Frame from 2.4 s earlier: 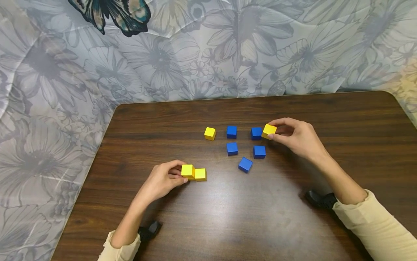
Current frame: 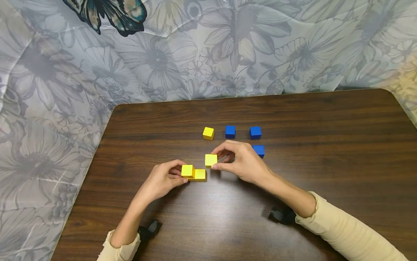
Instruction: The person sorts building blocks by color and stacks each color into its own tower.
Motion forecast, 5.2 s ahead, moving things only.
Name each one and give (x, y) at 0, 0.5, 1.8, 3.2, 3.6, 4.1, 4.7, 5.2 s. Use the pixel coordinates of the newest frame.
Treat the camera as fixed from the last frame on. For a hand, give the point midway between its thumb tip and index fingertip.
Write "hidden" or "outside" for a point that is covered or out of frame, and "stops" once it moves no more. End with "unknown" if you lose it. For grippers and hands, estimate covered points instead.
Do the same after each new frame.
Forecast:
yellow block: (211, 161) (204, 165) (198, 171) stops
right hand: (218, 163) (211, 167) (205, 173) (207, 163) (211, 151) (212, 135) (212, 129) (213, 130)

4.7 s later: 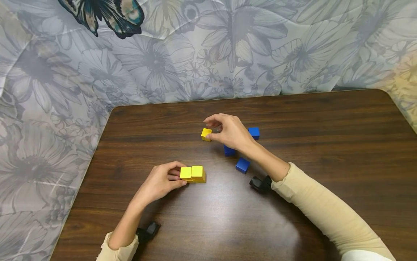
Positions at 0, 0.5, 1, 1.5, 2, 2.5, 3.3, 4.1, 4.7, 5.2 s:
yellow block: (207, 135) (207, 135) (206, 134) (203, 136) (201, 137) (199, 138) (198, 142) (197, 150) (194, 159) (191, 165)
right hand: (211, 130) (211, 131) (211, 133) (209, 136) (206, 137) (204, 138) (203, 143) (203, 151) (200, 160) (197, 166)

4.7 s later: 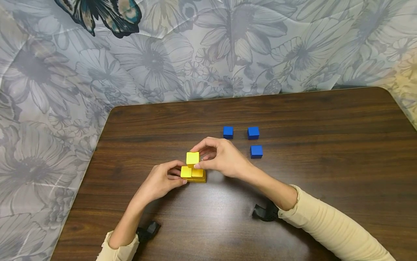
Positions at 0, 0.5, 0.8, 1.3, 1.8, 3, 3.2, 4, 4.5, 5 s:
yellow block: (193, 159) (190, 165) stops
right hand: (199, 160) (196, 166) (196, 169) (196, 171) (196, 171) (197, 167) (199, 165) (219, 149) (239, 142) (256, 142)

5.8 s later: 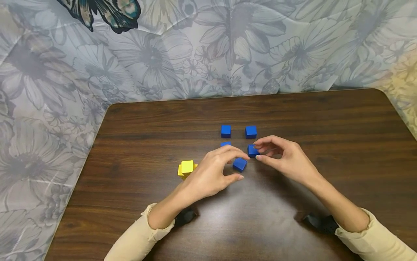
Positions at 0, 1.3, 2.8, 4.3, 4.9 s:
blue block: (239, 165) (242, 167) (242, 179) stops
left hand: (252, 168) (249, 167) (246, 179) stops
right hand: (262, 151) (255, 168) (253, 180) (261, 162) (262, 150)

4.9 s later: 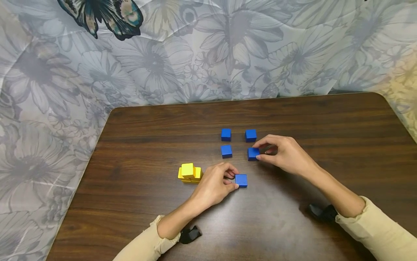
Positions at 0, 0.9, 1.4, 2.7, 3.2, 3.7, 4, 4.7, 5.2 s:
blue block: (253, 154) (253, 154) (254, 153) (255, 171) (255, 176) (254, 179) stops
right hand: (261, 153) (260, 155) (261, 153) (262, 171) (262, 178) (260, 181) (259, 182) (259, 182) (261, 170)

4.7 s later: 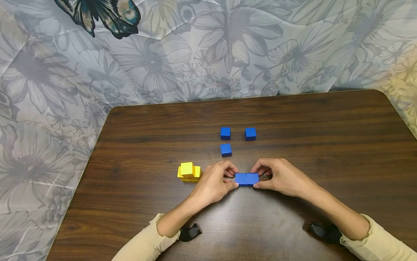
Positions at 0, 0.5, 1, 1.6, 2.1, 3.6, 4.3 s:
blue block: (250, 134) (250, 134) (250, 134) (250, 134) (250, 134) (251, 136) (251, 144)
right hand: (259, 181) (260, 168) (264, 149) (261, 132) (258, 130) (258, 134) (259, 144)

